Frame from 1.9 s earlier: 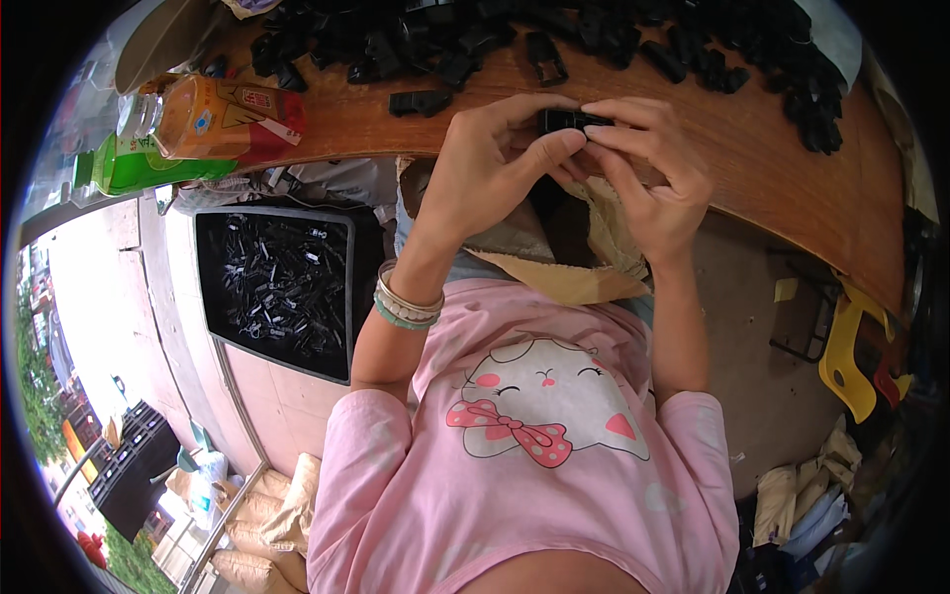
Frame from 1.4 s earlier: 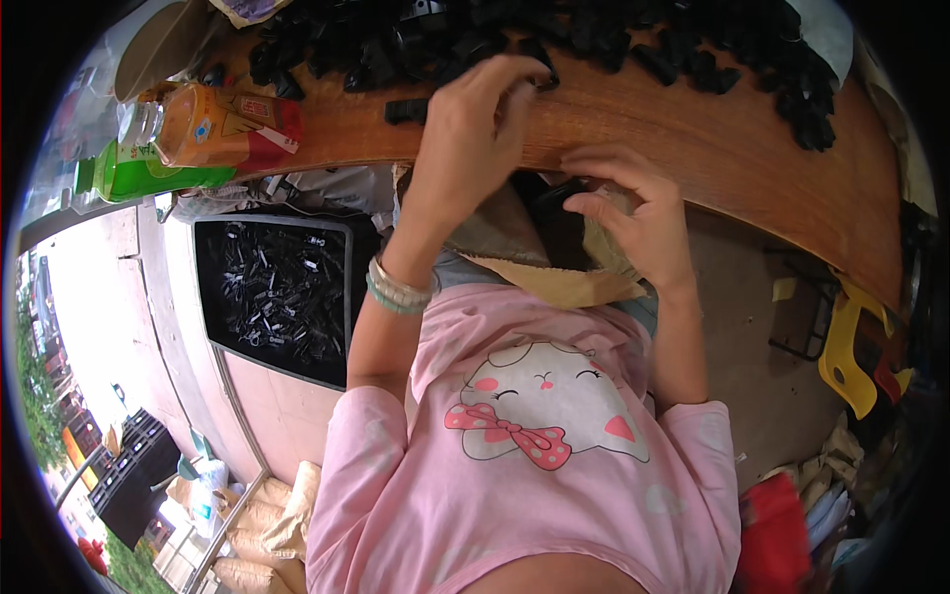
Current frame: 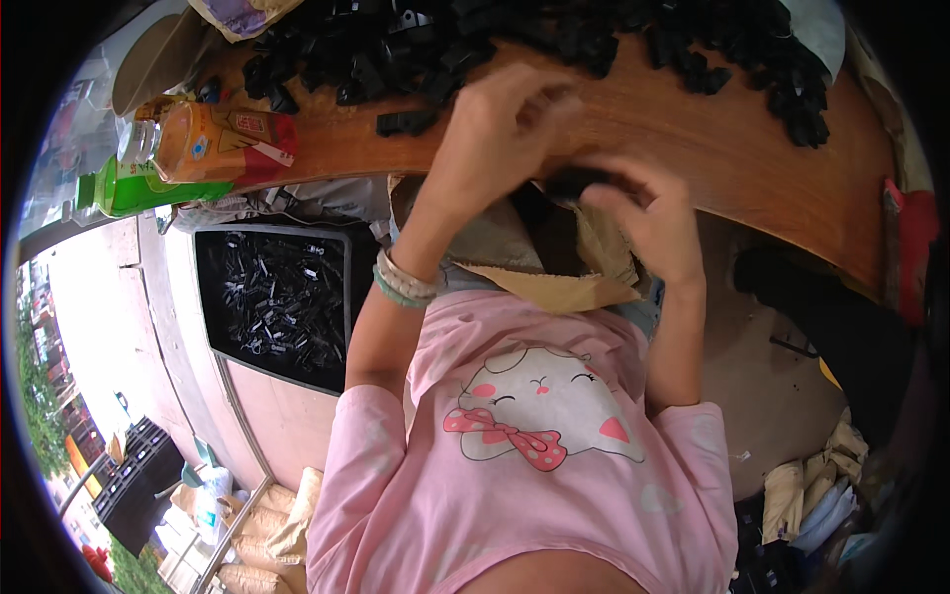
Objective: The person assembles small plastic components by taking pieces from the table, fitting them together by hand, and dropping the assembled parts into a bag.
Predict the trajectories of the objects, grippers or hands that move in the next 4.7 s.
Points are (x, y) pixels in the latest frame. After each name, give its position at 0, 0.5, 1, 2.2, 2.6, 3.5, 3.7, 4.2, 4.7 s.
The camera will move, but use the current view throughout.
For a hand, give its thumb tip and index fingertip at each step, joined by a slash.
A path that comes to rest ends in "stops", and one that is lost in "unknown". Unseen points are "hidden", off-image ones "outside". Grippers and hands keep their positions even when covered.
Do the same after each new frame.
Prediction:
black plastic buckle frame: hidden (552, 53) (580, 114) hidden hidden hidden hidden hidden hidden
black plastic buckle insert: hidden (613, 78) (610, 118) hidden hidden hidden hidden hidden hidden
black plastic buckle frame: hidden hidden (573, 43) (561, 53) (587, 88) (586, 98) (584, 124) (559, 164) hidden
black plastic buckle insert: hidden hidden hidden (595, 60) (611, 64) (611, 96) (610, 119) (585, 161) hidden
black plastic buckle frame: (405, 123) (405, 123) (405, 123) (405, 123) (405, 123) (405, 123) (405, 123) (405, 123) (435, 142)
left hand: (563, 105)/(568, 67) (541, 62)/(536, 49) (588, 136)/(587, 113) (569, 67)/(550, 43) (598, 110)/(579, 77) (594, 114)/(590, 76) (584, 146)/(580, 96) (543, 178)/(525, 143) (448, 155)/(427, 139)
right hand: (592, 176)/(588, 146) (618, 92)/(612, 59) (606, 134)/(610, 105) (593, 64)/(601, 49) (630, 85)/(634, 65) (609, 121)/(614, 84) (607, 142)/(612, 91) (582, 179)/(578, 139) outside

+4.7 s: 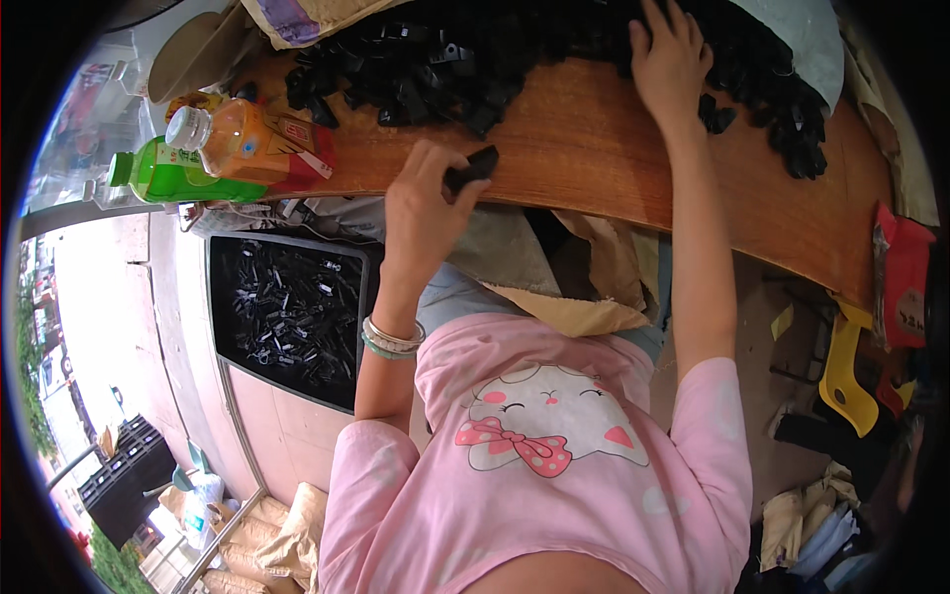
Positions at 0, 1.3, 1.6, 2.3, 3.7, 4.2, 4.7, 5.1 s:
black plastic buckle frame: (471, 169) (634, 181) (637, 180) (608, 189) hidden hidden hidden hidden
black plastic buckle frame: hidden hidden hidden hidden hidden (451, 129) (505, 177) (526, 179)
black plastic buckle insert: hidden hidden hidden hidden (593, 142) (581, 157) (545, 170) (547, 177)
left hand: (479, 183)/(462, 165) (628, 203)/(631, 167) (634, 195)/(637, 164) (611, 206)/(596, 169) (491, 152)/(489, 127) (454, 140)/(457, 131) (532, 196)/(526, 162) (544, 197)/(544, 161)
right hand: (634, 26)/(650, 2) (780, 103)/(785, 94) (746, 97)/(753, 86) (796, 175)/(802, 170) (586, 230)/(584, 200) (596, 172)/(594, 148) (563, 183)/(562, 155) (560, 191)/(554, 160)

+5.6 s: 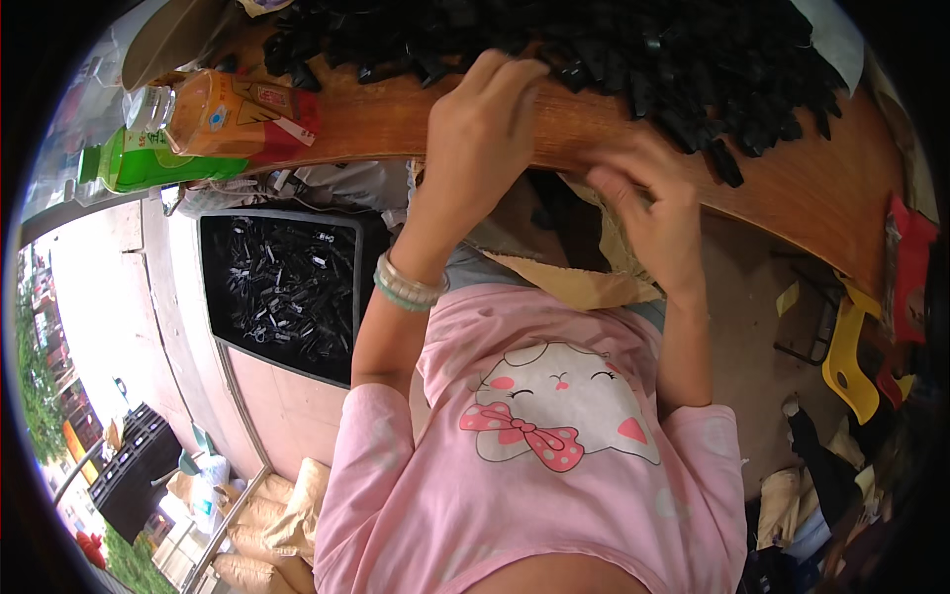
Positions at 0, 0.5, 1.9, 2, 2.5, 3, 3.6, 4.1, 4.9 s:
black plastic buckle frame: hidden hidden (497, 70) (496, 73) (528, 96) (573, 113) (592, 138) hidden hidden
black plastic buckle insert: hidden hidden (678, 127) (678, 127) (676, 121) (611, 114) (622, 140) hidden hidden
black plastic buckle frame: hidden hidden hidden hidden (542, 57) (542, 57) (542, 57) (541, 75) (572, 123)
black plastic buckle insert: hidden hidden hidden hidden hidden hidden (650, 93) (640, 102) (602, 121)
left hand: (537, 100)/(544, 76) (547, 106)/(562, 78) (568, 130)/(562, 97) (524, 86)/(513, 67) (507, 105)/(506, 89) (585, 147)/(582, 110) (587, 139)/(591, 88) (549, 81)/(530, 64) (586, 146)/(590, 105)
right hand: (601, 169)/(596, 145) (639, 142)/(620, 101) (606, 171)/(608, 135) (594, 192)/(592, 162) (662, 122)/(672, 105) (601, 121)/(607, 97) (606, 158)/(616, 113) (656, 116)/(650, 84) (607, 142)/(601, 97)

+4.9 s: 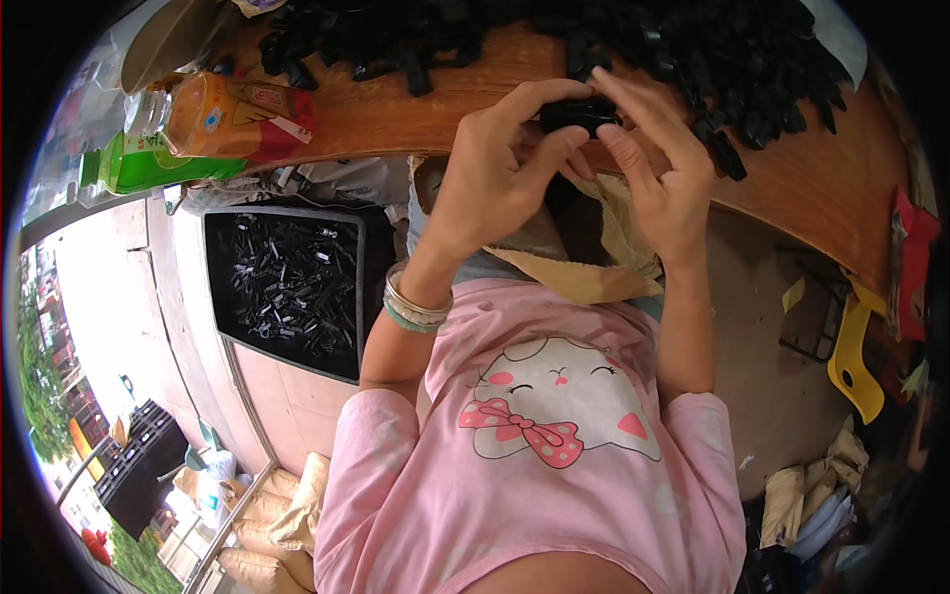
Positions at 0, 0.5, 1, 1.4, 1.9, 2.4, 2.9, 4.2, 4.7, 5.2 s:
black plastic buckle frame: (564, 116) (596, 146) hidden hidden hidden hidden hidden hidden hidden hidden
black plastic buckle insert: (597, 113) (616, 147) hidden hidden hidden hidden hidden hidden hidden hidden
black plastic buckle frame: (416, 74) (416, 74) (487, 79) (548, 105) (554, 112) (554, 113) hidden hidden hidden hidden
black plastic buckle insert: hidden (595, 68) (618, 85) (622, 76) (588, 114) (585, 109) hidden hidden hidden hidden
black plastic buckle frame: hidden hidden (405, 63) (405, 63) (405, 63) (405, 63) (392, 63) (585, 120) hidden hidden
left hand: (581, 138)/(584, 98) (559, 114)/(543, 92) (497, 97)/(480, 86) (540, 123)/(535, 84) (571, 135)/(571, 105) (566, 131)/(569, 89) (417, 60)/(386, 54) (532, 82)/(510, 44) (526, 30)/outside (504, 71)/(528, 32)
right hand: (603, 134)/(595, 88) (594, 161)/(590, 125) (608, 87)/(607, 55) (627, 102)/(620, 67) (592, 117)/(580, 96) (589, 127)/(587, 76) (592, 168)/(577, 143) (603, 131)/(599, 98) (646, 72)/(647, 48) (642, 81)/(632, 58)

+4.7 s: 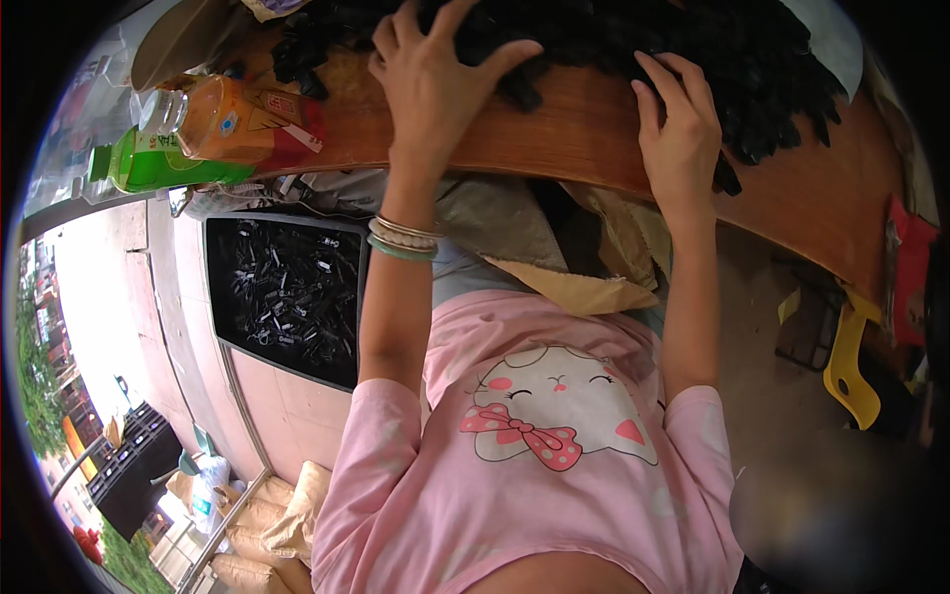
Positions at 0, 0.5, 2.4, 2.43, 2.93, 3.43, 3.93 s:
black plastic buckle frame: hidden hidden (542, 90) (544, 91) (545, 113) (546, 135) (567, 168)
black plastic buckle insert: hidden hidden hidden hidden (693, 171) (615, 163) (599, 169)
left hand: (524, 48)/outside (503, 87)/(526, 50) (557, 118)/(556, 82) (551, 107)/(549, 87) (579, 149)/(576, 126) (532, 131)/(537, 112) (579, 198)/(575, 162)
right hand: (638, 87)/(639, 64) (635, 96)/(625, 74) (698, 75)/(714, 52) (697, 73)/(713, 50) (685, 169)/(695, 146) (624, 181)/(629, 152) (598, 190)/(597, 156)

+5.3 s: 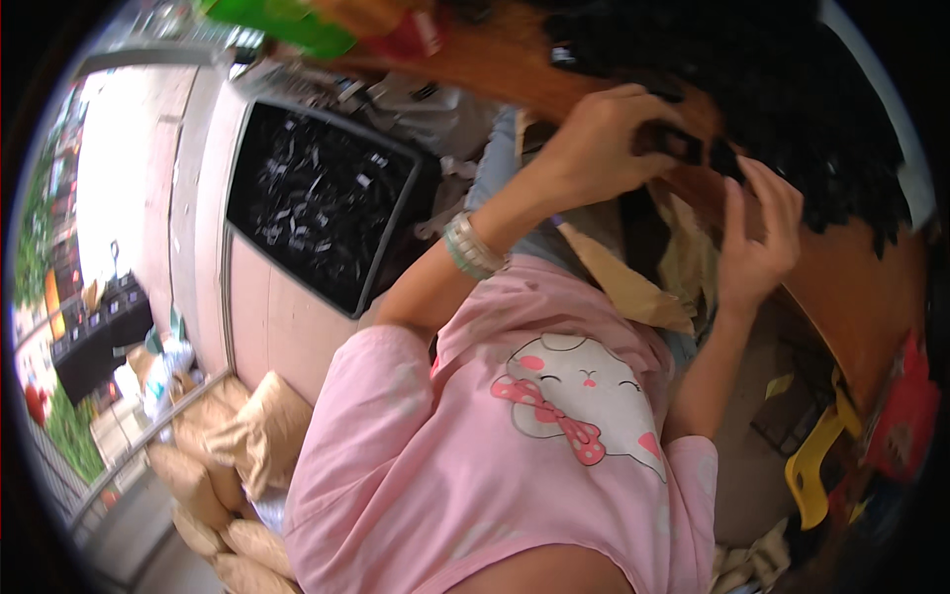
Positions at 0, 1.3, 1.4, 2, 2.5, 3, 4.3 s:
black plastic buckle frame: hidden (671, 104) (669, 129) (700, 182) (686, 188) hidden hidden
black plastic buckle insert: hidden (776, 195) (765, 202) (718, 197) (708, 199) hidden hidden
left hand: (666, 160)/(680, 123) (655, 101)/(669, 82) (668, 130)/(681, 99) (694, 214)/(701, 189) (684, 201)/(709, 172) (595, 47)/(597, 35) (678, 156)/(691, 152)
right hand: (733, 178)/(741, 159) (765, 203)/(781, 186) (757, 194)/(773, 179) (712, 213)/(726, 202) (701, 204)/(723, 174) (757, 179)/(758, 158) (660, 217)/(670, 191)

